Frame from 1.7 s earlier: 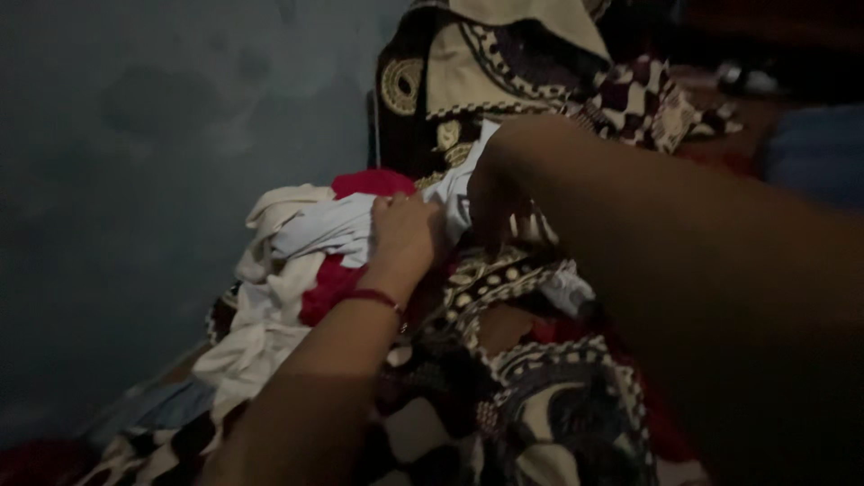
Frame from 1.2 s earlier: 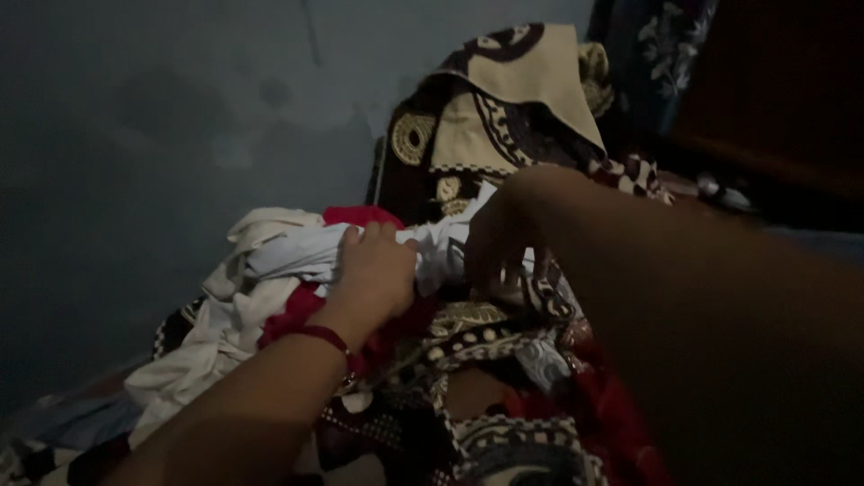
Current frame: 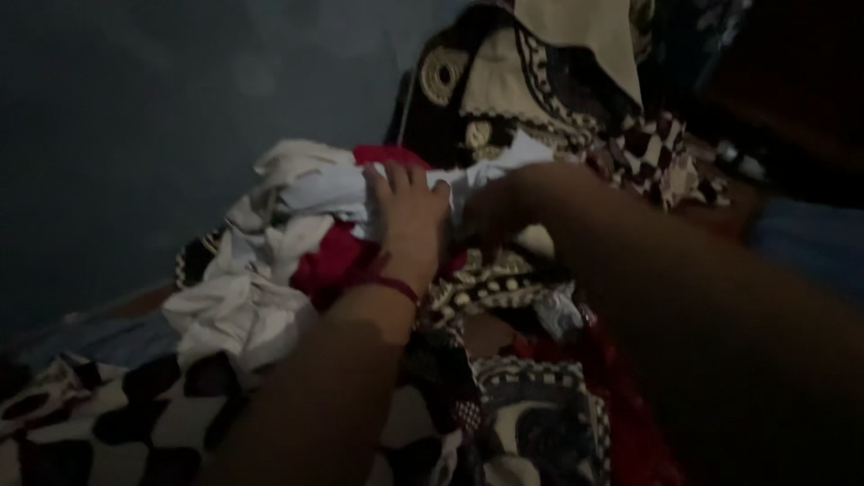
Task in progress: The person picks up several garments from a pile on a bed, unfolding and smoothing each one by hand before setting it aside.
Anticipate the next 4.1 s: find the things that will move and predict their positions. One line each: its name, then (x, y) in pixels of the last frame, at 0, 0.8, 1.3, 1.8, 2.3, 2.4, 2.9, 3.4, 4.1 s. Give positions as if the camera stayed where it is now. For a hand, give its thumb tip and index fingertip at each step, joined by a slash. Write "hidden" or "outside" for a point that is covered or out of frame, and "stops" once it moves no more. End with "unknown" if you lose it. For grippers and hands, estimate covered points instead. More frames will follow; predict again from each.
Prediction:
white button-up shirt: (435, 192) (460, 185) (465, 186) (456, 218) (469, 213) (469, 214) (446, 224) stops
cream garment: (254, 277) (254, 277) (254, 277) (270, 291) (260, 298) (260, 298) (247, 298) (220, 309) (249, 284)
left hand: (423, 222)/(431, 180) (438, 169)/(430, 170) (463, 154)/(449, 152) (303, 214)/(287, 208) (134, 307)/(121, 298) (116, 317)/(113, 315) (116, 392)/(55, 359) (150, 419)/(122, 418) (254, 314)/(227, 357)
right hand: (486, 259)/(462, 240) (486, 228)/(489, 147) (484, 200)/(470, 173) (538, 194)/(525, 163) (390, 176)/(379, 164) (349, 201)/(338, 188) (310, 279)/(296, 256) (274, 310)/(271, 304) (308, 332)/(303, 319)

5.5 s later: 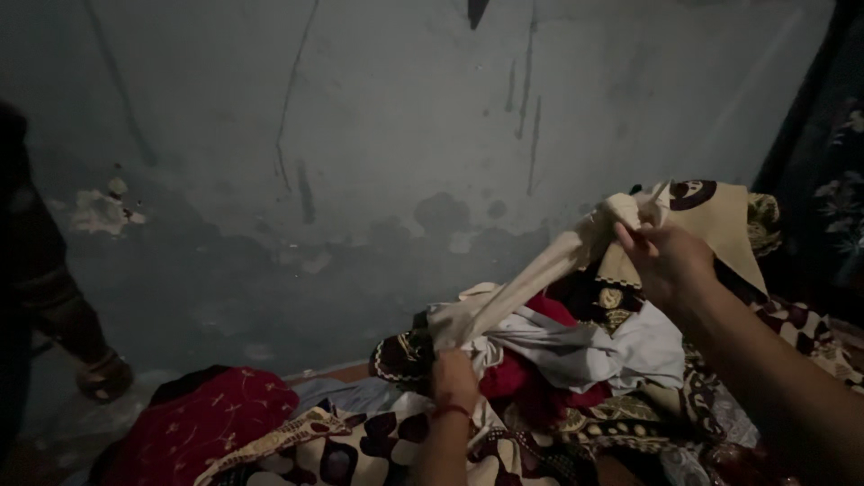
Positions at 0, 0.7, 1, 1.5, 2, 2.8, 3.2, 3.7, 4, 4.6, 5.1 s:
white button-up shirt: (594, 354) (604, 308) (605, 321) (627, 277) (597, 335) (582, 322) (588, 338) (588, 351) (572, 343) (583, 331) (585, 320)
cream garment: (513, 297) (475, 313) stops
left hand: (459, 362)/(461, 365) (595, 223)/(594, 218) (602, 216)/(595, 203) (562, 285)/(532, 253) (533, 233)/(541, 242) (481, 241)/(483, 245) (528, 239)/(511, 237) (569, 235)/(550, 239) (559, 203)/(542, 205) (575, 241)/(563, 232) (547, 195)/(526, 196)
right hand: (647, 227)/(642, 219) (533, 334)/(527, 319) (557, 290)/(549, 281) outside/(803, 66) (623, 267)/(618, 247) (609, 253)/(613, 253) (626, 226)/(624, 245) (594, 256)/(603, 241) (570, 298)/(581, 301) (595, 235)/(590, 225) (662, 235)/(656, 227)

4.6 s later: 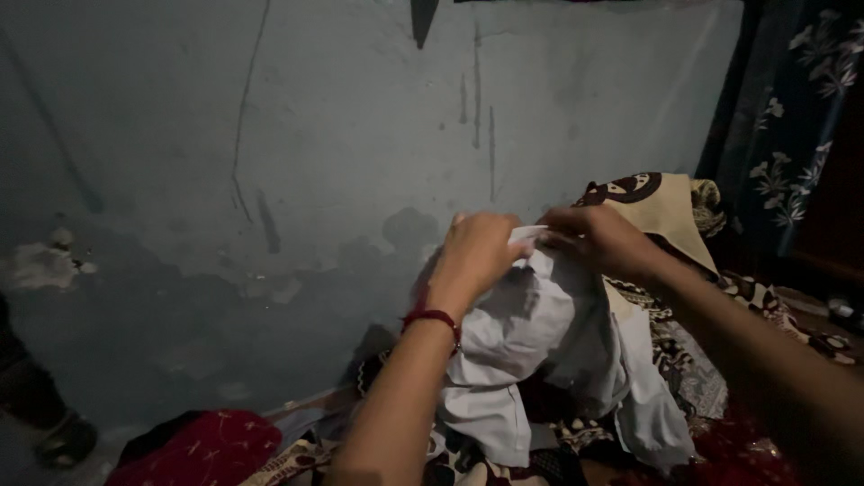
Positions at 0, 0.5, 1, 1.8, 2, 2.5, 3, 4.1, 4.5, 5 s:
white button-up shirt: (547, 331) (549, 320) (578, 292) (669, 244) (647, 237) (560, 351) (531, 352) (539, 376) (539, 390) (540, 398)
left hand: (528, 247)/(517, 240) (497, 207)/(479, 210) (506, 169)/(504, 158) outside (495, 39)/outside (482, 269)/(484, 274) (479, 296)/(479, 293) (505, 335)/(501, 335) (523, 321)/(524, 322) (520, 326)/(529, 326)
right hand: (546, 240)/(541, 230) (607, 233)/(602, 226) (636, 147)/(613, 142) (730, 4)/outside (700, 34)/outside (607, 276)/(606, 272) (529, 317)/(524, 291) (532, 324)/(535, 329) (541, 319)/(547, 320) (542, 325)/(547, 328)

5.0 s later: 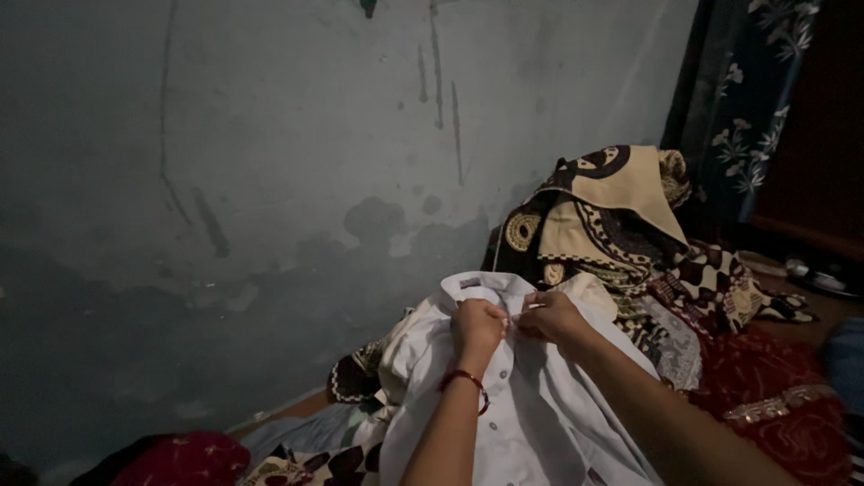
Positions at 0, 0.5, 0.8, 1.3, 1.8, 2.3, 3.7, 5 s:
left hand: (494, 318)/(504, 317) (497, 318)/(501, 319) (493, 316)/(497, 321) (494, 314)/(484, 318) (487, 315)/(480, 317) (483, 312)/(477, 310) (493, 344)/(489, 357) (427, 323)/(432, 331)
right hand: (517, 317)/(524, 319) (517, 315)/(519, 317) (512, 318)/(512, 319) (499, 324)/(502, 313) (499, 318)/(499, 310) (496, 313)/(496, 308) (495, 348)/(500, 347) (559, 317)/(555, 314)

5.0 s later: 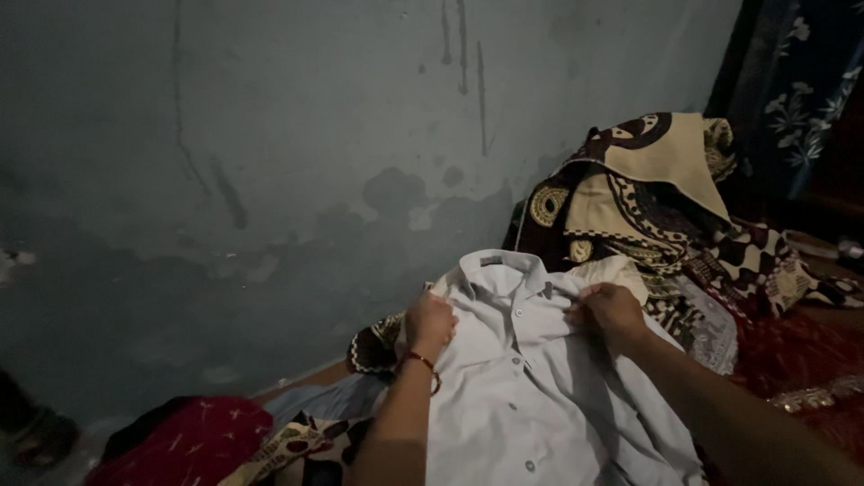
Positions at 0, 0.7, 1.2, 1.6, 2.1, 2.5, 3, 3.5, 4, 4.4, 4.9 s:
white button-up shirt: (540, 381) (552, 346) (552, 369) stops
left hand: (448, 302)/(454, 310) (480, 277)/(457, 236) (522, 328)/(525, 326) (519, 341)/(516, 330) (541, 325)/(538, 326) (559, 334)/(547, 323) (554, 340)/(555, 347) (560, 341)/(550, 356) (554, 337)/(548, 344) (550, 336)/(550, 339) (543, 342)/(548, 341)
right hand: (588, 299)/(583, 296) (574, 258)/(578, 199) (557, 335)/(567, 325) (564, 331)/(565, 331) (578, 313)/(578, 314) (574, 324)/(570, 311) (568, 331)/(576, 331) (565, 334)/(571, 324) stops

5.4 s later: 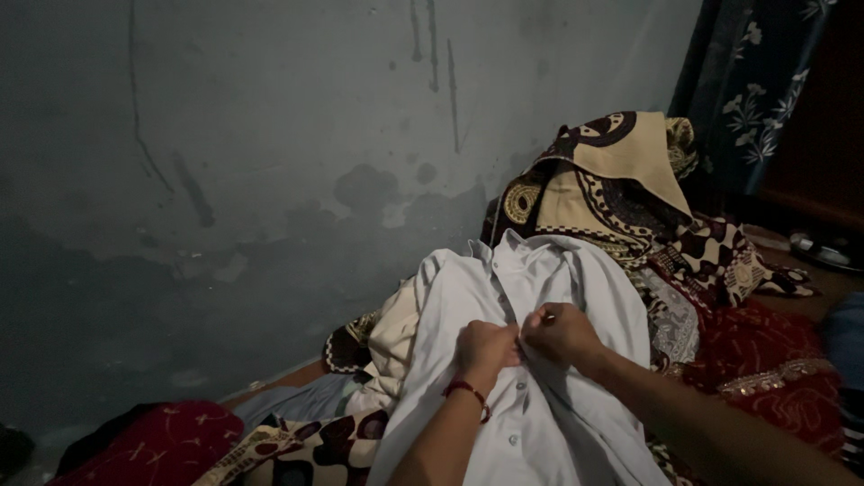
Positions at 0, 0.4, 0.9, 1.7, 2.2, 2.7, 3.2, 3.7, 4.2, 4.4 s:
left hand: (514, 328)/(515, 340) (511, 321)/(497, 349) (497, 336)/(493, 339) (505, 333)/(508, 343) (498, 343)/(495, 349) (502, 338)/(503, 345) (501, 330)/(499, 329) (494, 336)/(484, 330) (495, 306)/(473, 296) (474, 300)/(440, 289)
right hand: (527, 329)/(535, 330) (513, 340)/(523, 327) (509, 340)/(515, 337) (509, 354)/(521, 339) (508, 352)/(517, 337) (513, 348)/(520, 332) (517, 329)/(522, 326) (509, 328)/(516, 326) (545, 306)/(543, 302) (561, 297)/(588, 280)

